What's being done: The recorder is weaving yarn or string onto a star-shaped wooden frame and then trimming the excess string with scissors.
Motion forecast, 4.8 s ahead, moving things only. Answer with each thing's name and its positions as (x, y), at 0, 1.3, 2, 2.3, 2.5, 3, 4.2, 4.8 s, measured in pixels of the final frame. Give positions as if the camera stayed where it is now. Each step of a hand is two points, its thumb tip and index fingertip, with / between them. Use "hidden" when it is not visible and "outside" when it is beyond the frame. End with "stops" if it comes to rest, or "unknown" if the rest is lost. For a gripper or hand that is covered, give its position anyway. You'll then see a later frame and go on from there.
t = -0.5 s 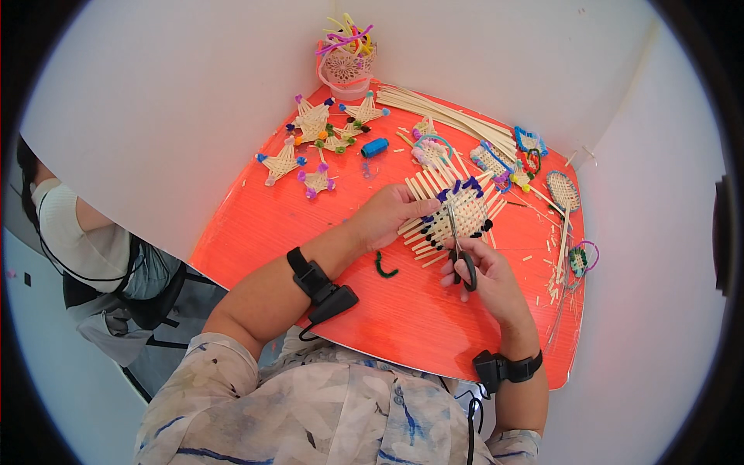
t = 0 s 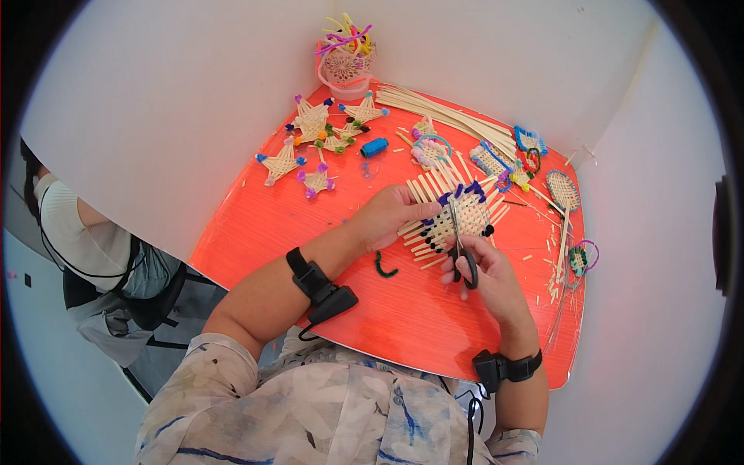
black-handled scissors: (459, 250) (460, 246) (460, 247) (459, 248) (459, 248) (462, 246) (462, 238) (519, 231)
left hand: (436, 202)/(446, 203) (434, 202)/(442, 201) (433, 202)/(443, 197) (434, 202)/(442, 197) (434, 202)/(444, 198) (435, 206)/(445, 203) (442, 217)/(449, 216) (428, 197)/(436, 193)
right hand: (456, 259)/(450, 242) (456, 253)/(449, 237) (456, 256)/(449, 240) (457, 258)/(450, 242) (458, 259)/(450, 242) (459, 257)/(451, 239) (456, 250)/(454, 226) (524, 232)/(509, 213)

